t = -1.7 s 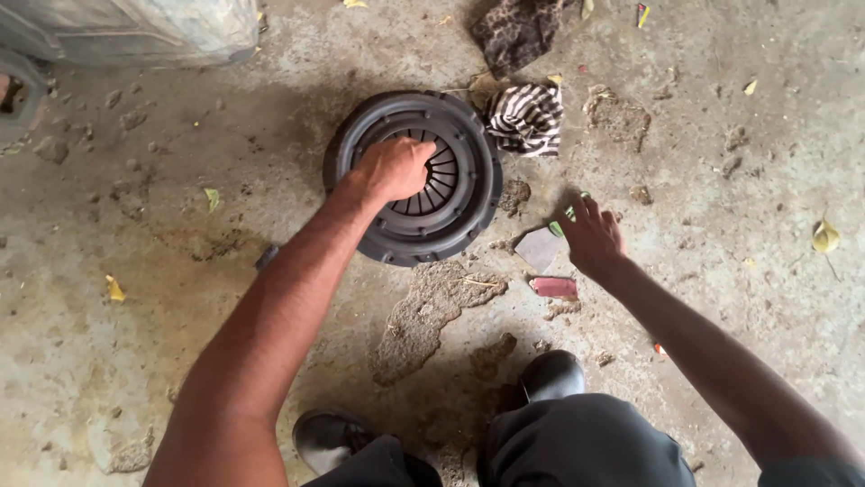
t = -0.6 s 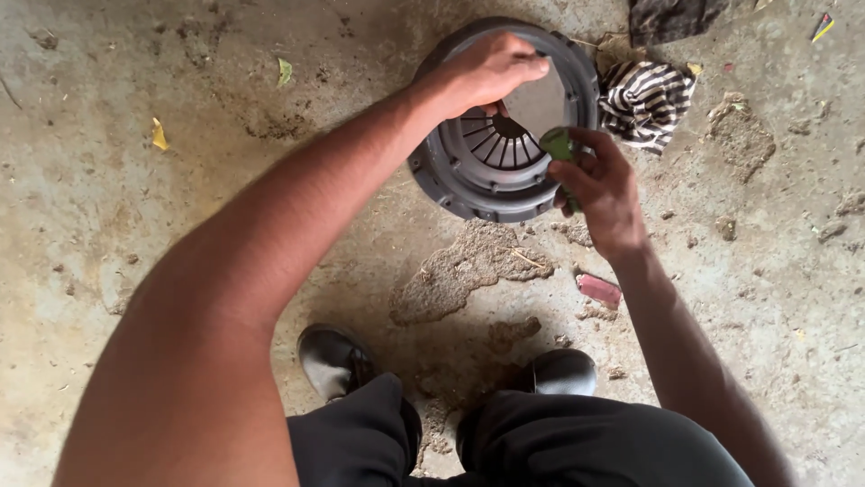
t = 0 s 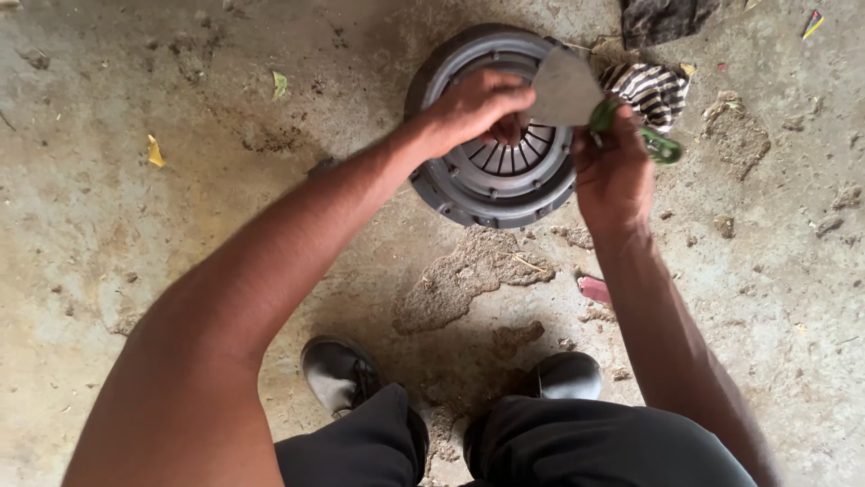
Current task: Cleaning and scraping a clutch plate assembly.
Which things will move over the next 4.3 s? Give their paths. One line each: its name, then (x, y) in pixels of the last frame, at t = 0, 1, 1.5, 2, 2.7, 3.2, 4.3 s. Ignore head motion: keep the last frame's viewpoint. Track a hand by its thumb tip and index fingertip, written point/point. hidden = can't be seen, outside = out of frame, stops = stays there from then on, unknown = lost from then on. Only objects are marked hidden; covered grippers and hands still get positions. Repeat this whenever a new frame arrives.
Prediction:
green-handled metal scraper: (603, 112) (488, 189) (489, 187) (482, 211) (516, 188) (498, 218) (487, 166)
left hand: (527, 94)/(534, 101) (426, 122)/(429, 115) (429, 122)/(434, 116) (427, 129)/(428, 124) (424, 126)/(423, 121) (429, 128)/(426, 123) (408, 113)/(409, 104)
right hand: (617, 112)/(604, 106) (485, 201)/(481, 189) (482, 194)/(479, 184) (521, 184)/(491, 186) (514, 196)/(506, 186) (511, 204)/(494, 207) (484, 166)/(479, 151)

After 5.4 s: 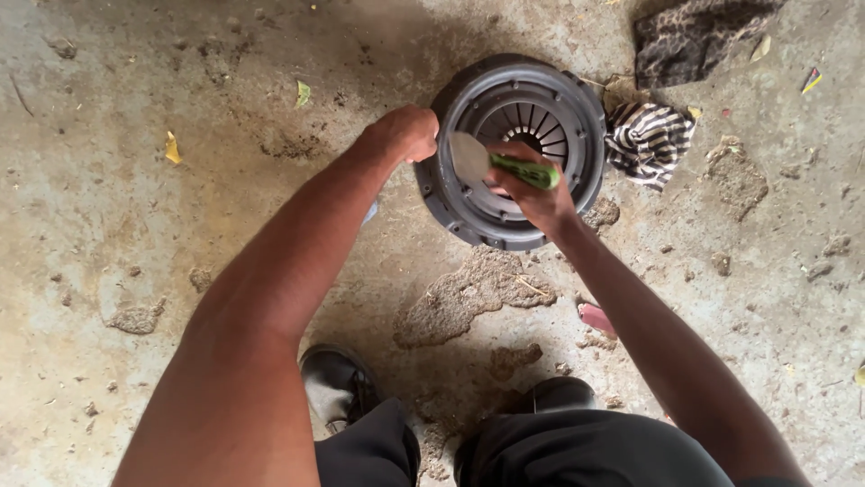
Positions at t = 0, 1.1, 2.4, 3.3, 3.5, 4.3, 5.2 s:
green-handled metal scraper: (499, 162) (474, 215) (502, 178) (500, 121) (494, 135) (505, 134) (467, 118)
left hand: (414, 152)/(419, 151) (447, 94)/(456, 81) (446, 120)/(451, 108) (441, 132)/(442, 116) (443, 126)/(450, 109) (436, 123)/(451, 110) (441, 120)/(450, 109)
right hand: (490, 170)/(485, 154) (493, 180)/(456, 183) (493, 182)/(489, 172) (489, 124)/(498, 110) (504, 125)/(489, 124) (490, 135)/(497, 119) (456, 108)/(464, 100)

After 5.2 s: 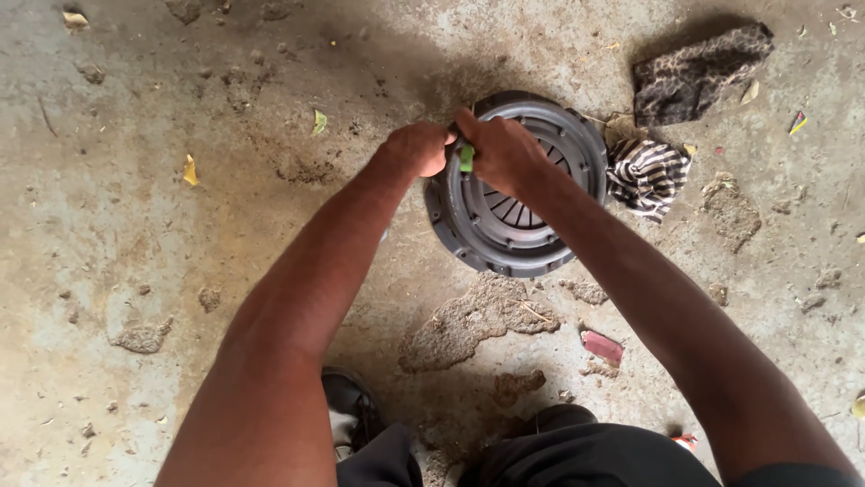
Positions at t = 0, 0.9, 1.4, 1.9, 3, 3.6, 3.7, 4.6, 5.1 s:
green-handled metal scraper: (466, 152) (540, 140) (541, 126) (507, 138) (602, 136) (586, 134) (580, 124) (575, 124) (610, 164)
left hand: (440, 151)/(448, 140) (438, 162)/(444, 150) (464, 142)/(473, 107) (452, 139)/(471, 109) (482, 144)/(505, 93) (493, 136)/(499, 82) (490, 138)/(500, 82) (491, 148)/(498, 91) (519, 172)/(525, 128)
right hand: (456, 143)/(464, 135) (510, 146)/(513, 137) (525, 119)/(543, 112) (500, 134)/(508, 119) (587, 137)/(584, 120) (581, 138)/(576, 125) (579, 129)/(574, 115) (571, 126)/(566, 115) (598, 165)/(597, 156)

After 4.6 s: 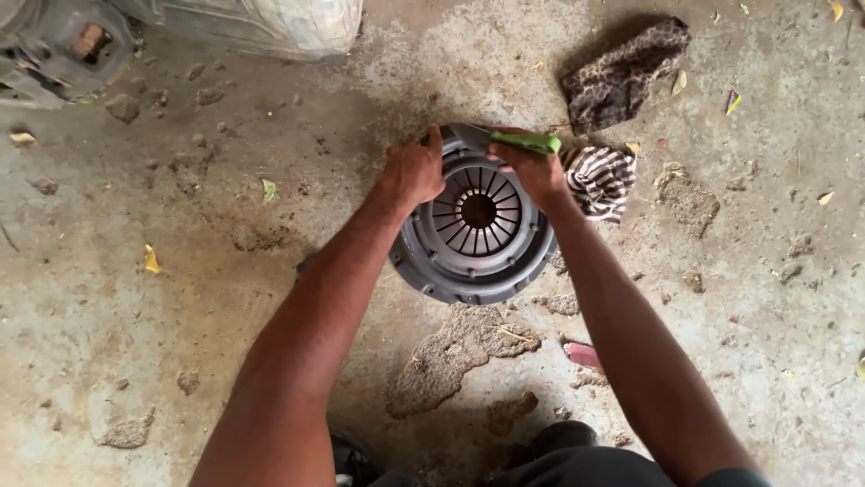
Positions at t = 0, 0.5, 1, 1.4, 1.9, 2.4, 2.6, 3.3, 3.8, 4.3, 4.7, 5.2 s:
green-handled metal scraper: (503, 139) (546, 169) (538, 175) (546, 165) (570, 170) (561, 176) (531, 177) (544, 168) (569, 166) (558, 197) stops
left hand: (434, 177)/(428, 124) (465, 194)/(461, 152) (455, 200)/(456, 182) (454, 198)/(463, 163) (454, 198)/(462, 171) (457, 194)/(464, 174) (459, 194)/(464, 180) (458, 189)/(466, 141) (466, 197)/(466, 151) (474, 207)/(472, 159) (467, 200)/(473, 160) (468, 204)/(471, 167)
right hand: (499, 142)/(494, 133) (534, 173)/(535, 163) (530, 179)/(529, 168) (544, 169)/(537, 166) (558, 173)/(554, 166) (550, 181)/(551, 173) (527, 179)/(530, 168) (537, 171)/(538, 161) (555, 169)/(555, 154) (551, 189)/(553, 176) (551, 194)/(551, 177) (547, 195)/(548, 179)

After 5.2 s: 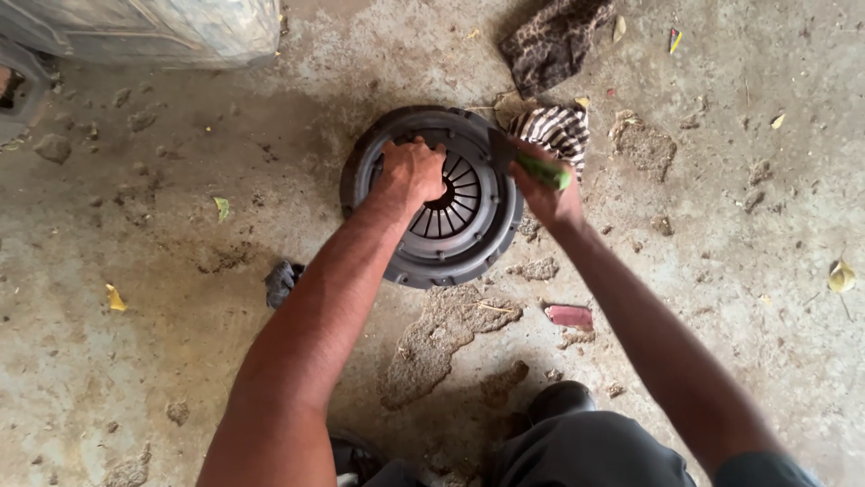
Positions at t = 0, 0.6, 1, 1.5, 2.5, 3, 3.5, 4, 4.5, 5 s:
green-handled metal scraper: (526, 161) (523, 212) (520, 197) (525, 183) (512, 208) (530, 185) (490, 222) (477, 196) (468, 209) (472, 231)
left hand: (439, 185)/(438, 148) (431, 190)/(433, 152) (428, 191)/(433, 161) (425, 192)/(425, 173) (420, 187)/(422, 168) (420, 185)/(422, 170) (410, 175)/(413, 166) (410, 172)/(411, 164) (412, 170)/(411, 161) (417, 163)/(419, 157)
right hand: (513, 163)/(511, 146) (514, 204)/(516, 192) (508, 200)/(514, 188) (508, 180)/(512, 173) (493, 200)/(492, 204) (500, 189)/(497, 192) (467, 215)/(472, 216) (461, 194)/(465, 191) (458, 205)/(465, 197) (452, 222)/(450, 222)

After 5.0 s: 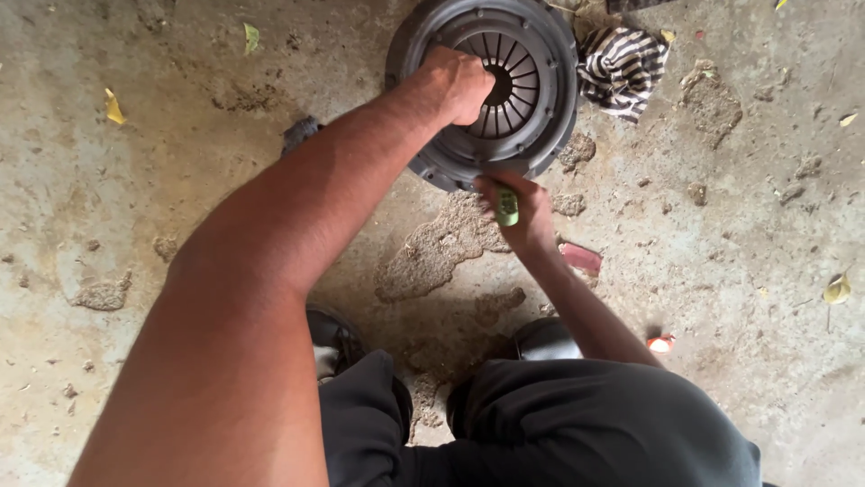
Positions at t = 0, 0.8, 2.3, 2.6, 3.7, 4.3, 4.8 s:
green-handled metal scraper: (504, 196) (519, 184) (516, 172) (518, 179) (598, 159) (522, 192) (502, 196)
left hand: (466, 100)/(469, 95) (457, 111)/(457, 105) (464, 106)/(468, 99) (456, 116)/(455, 113) (465, 103)/(468, 100) (455, 103)/(460, 98) (452, 107)/(469, 93)
right hand: (487, 179)/(484, 179) (491, 180)/(489, 174) (492, 165)/(512, 143) (497, 165)/(514, 145) (607, 138)/(567, 148) (517, 183)/(515, 171) (503, 180)/(492, 166)

